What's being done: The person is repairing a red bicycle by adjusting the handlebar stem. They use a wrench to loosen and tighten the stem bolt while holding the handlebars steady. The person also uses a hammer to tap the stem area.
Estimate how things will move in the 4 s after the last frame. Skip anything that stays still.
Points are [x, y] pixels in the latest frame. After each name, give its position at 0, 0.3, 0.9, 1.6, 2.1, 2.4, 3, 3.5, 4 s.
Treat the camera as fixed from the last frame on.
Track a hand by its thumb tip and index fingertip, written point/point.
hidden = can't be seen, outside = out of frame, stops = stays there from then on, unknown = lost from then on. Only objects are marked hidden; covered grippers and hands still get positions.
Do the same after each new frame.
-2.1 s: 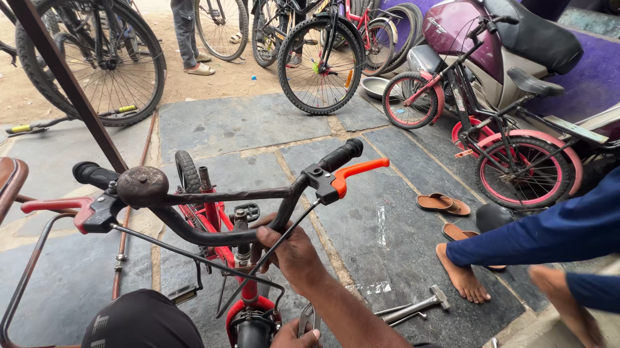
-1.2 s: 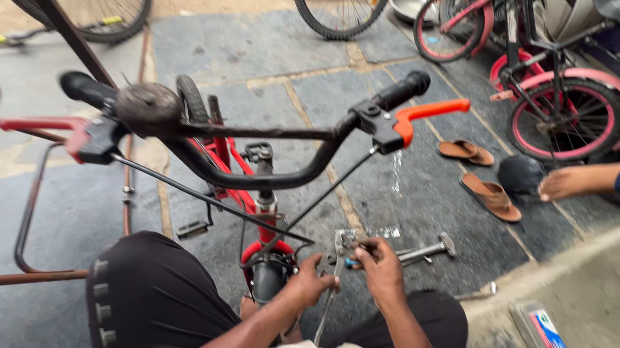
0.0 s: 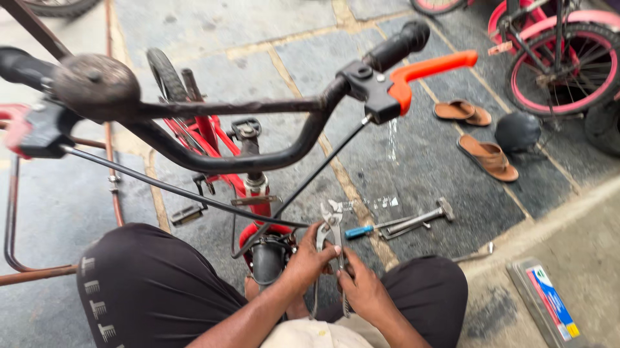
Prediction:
small red bicycle with black handlebar: [257, 189] [257, 189] [257, 189] [257, 189] [257, 189] [257, 189] [257, 189] [257, 189] [224, 192]
silver slip-joint pliers: [331, 246] [333, 244] [343, 252] [335, 244] [340, 236] [342, 235] [376, 230] [346, 194] [283, 172]
left hand: [338, 250]/[325, 223] [330, 236]/[330, 226] [350, 231]/[346, 221] [342, 236]/[332, 230] [337, 228]/[327, 209] [340, 224]/[329, 222] [274, 301]/[292, 290] [244, 265]/[247, 233] [261, 202]/[232, 186]
right hand: [340, 272]/[344, 246] [354, 273]/[354, 246] [338, 277]/[332, 283] [340, 272]/[343, 280] [345, 264]/[348, 272] [343, 271]/[345, 258] [373, 243]/[369, 255] [353, 213]/[349, 197] [302, 173]/[277, 149]

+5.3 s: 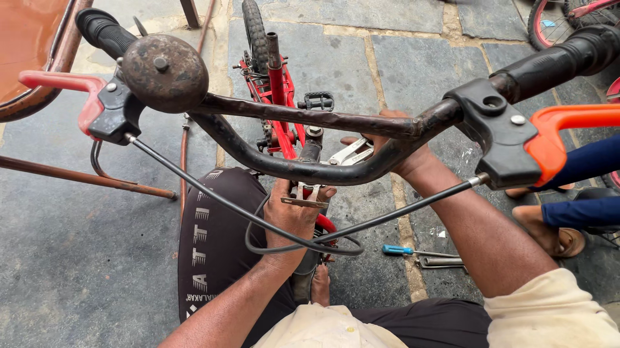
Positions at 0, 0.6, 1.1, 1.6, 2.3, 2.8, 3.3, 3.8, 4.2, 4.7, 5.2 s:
small red bicycle with black handlebar: [306, 189] [311, 187] [310, 184] [314, 184] [316, 193] [322, 197] [316, 199] [328, 206] [331, 214] [337, 208] [338, 197]
silver slip-joint pliers: [351, 155] [358, 187] [354, 165] [360, 177] [361, 188] [361, 248] [356, 261] stops
left hand: [328, 187]/[311, 175] [325, 199]/[314, 177] [303, 207]/[264, 169] [306, 205]/[298, 177] [310, 209]/[300, 185] [335, 193]/[317, 173] [323, 208]/[301, 171] [321, 205]/[294, 170] [327, 212]/[301, 172] [268, 257]/[276, 251] [235, 200]/[233, 184]
right hand: [349, 145]/[374, 143] [393, 186]/[404, 188] [367, 154]/[381, 158] [381, 161]/[383, 164] [387, 184]/[399, 191] [362, 263]/[367, 271] [360, 199]/[354, 192] [317, 196]/[315, 182] [317, 202]/[315, 189] [357, 178]/[346, 178] [340, 259]/[347, 258]

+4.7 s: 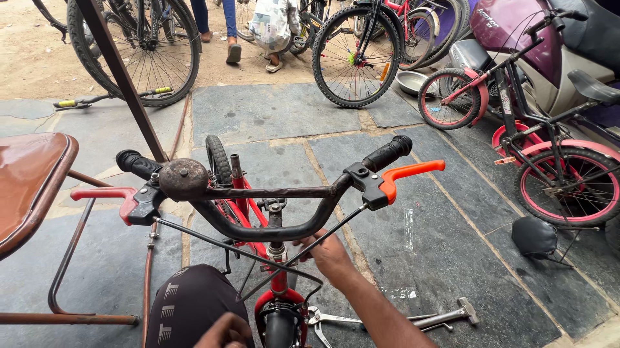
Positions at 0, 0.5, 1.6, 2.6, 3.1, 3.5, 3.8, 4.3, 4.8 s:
silver slip-joint pliers: [327, 322] [327, 322] [360, 281] [343, 323] [353, 327] [358, 332] [356, 334] [356, 331] [363, 347]
left hand: [239, 340]/[247, 331] [198, 277]/[195, 265] [271, 310]/[267, 302] [344, 324]/[350, 320] [355, 324]/[358, 324] [358, 326]/[361, 331] [358, 323]/[362, 325] [354, 310]/[351, 312] [350, 331]/[357, 322]
right hand: [298, 235]/[292, 239] [319, 333]/[327, 331] [373, 292]/[374, 290] [367, 338]/[372, 338] outside/[370, 343] outside/[372, 340] outside/[373, 339] outside/[374, 334] outside

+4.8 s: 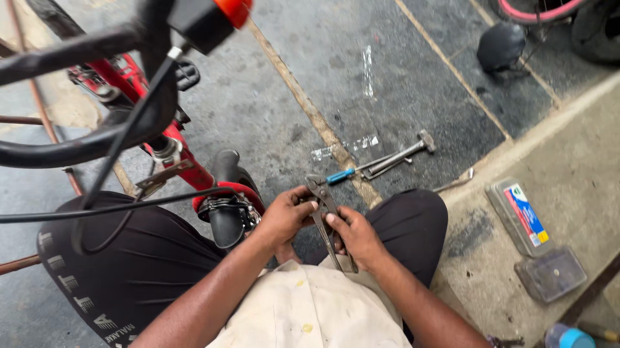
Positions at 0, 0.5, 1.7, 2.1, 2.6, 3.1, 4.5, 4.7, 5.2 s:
small red bicycle with black handlebar: [170, 153] [170, 153] [170, 153] [170, 153] [170, 153] [169, 146] [188, 140] [184, 143] [191, 140]
silver slip-joint pliers: [327, 217] [339, 215] [343, 219] [342, 220] [332, 181] [248, 121] [252, 120] [254, 133] [249, 113]
left hand: [315, 204]/[322, 193] [308, 193]/[314, 186] [335, 209]/[339, 213] [331, 204]/[334, 206] [315, 184]/[308, 172] [182, 197]/[137, 163] [209, 147]/[174, 124] [208, 149]/[182, 128] [212, 148]/[179, 125]
right hand: [328, 221]/[323, 222] [338, 221]/[333, 223] [347, 231]/[340, 221] [350, 224]/[347, 203] [362, 209]/[352, 173] [283, 134]/[252, 96] [277, 110]/[292, 105] [292, 135]/[302, 124] [270, 88]/[261, 87]

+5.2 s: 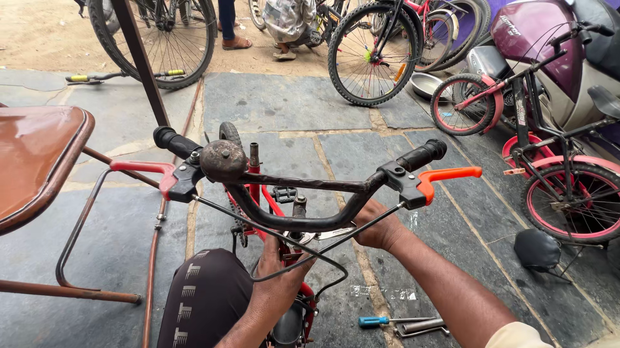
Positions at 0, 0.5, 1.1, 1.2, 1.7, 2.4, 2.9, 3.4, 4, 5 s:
right hand: [352, 220]/[347, 218] [348, 222]/[351, 221] [358, 233]/[367, 229] [358, 234]/[366, 230] [348, 247]/[346, 227] [346, 229]/[354, 217] [353, 228]/[358, 219] [358, 217]/[362, 216] [349, 220]/[356, 205] [370, 225]/[360, 208]

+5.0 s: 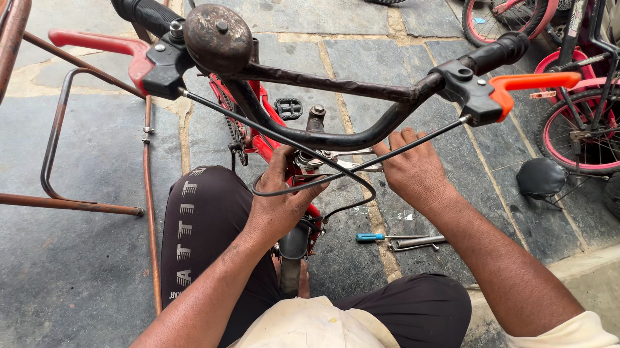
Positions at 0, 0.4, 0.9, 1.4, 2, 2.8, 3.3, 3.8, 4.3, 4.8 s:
silver slip-joint pliers: [351, 159] [352, 163] [353, 166] [341, 170] [342, 171] [346, 170] [355, 228] [330, 250] stops
left hand: [325, 183]/[301, 148] [323, 180]/[303, 146] [318, 182]/[292, 139] [316, 184]/[297, 140] [307, 182]/[297, 140] [311, 182]/[292, 134] [313, 178]/[303, 134] [315, 181]/[307, 143] [314, 183]/[308, 144] [305, 199]/[290, 148]
right hand: [388, 159]/[379, 140] [374, 162]/[392, 158] [377, 165]/[381, 159] [373, 166]/[388, 168] [374, 174]/[400, 182] [385, 182]/[397, 182] [356, 234]/[367, 232] [316, 183]/[308, 184] [315, 184]/[303, 192] [318, 185]/[309, 180]

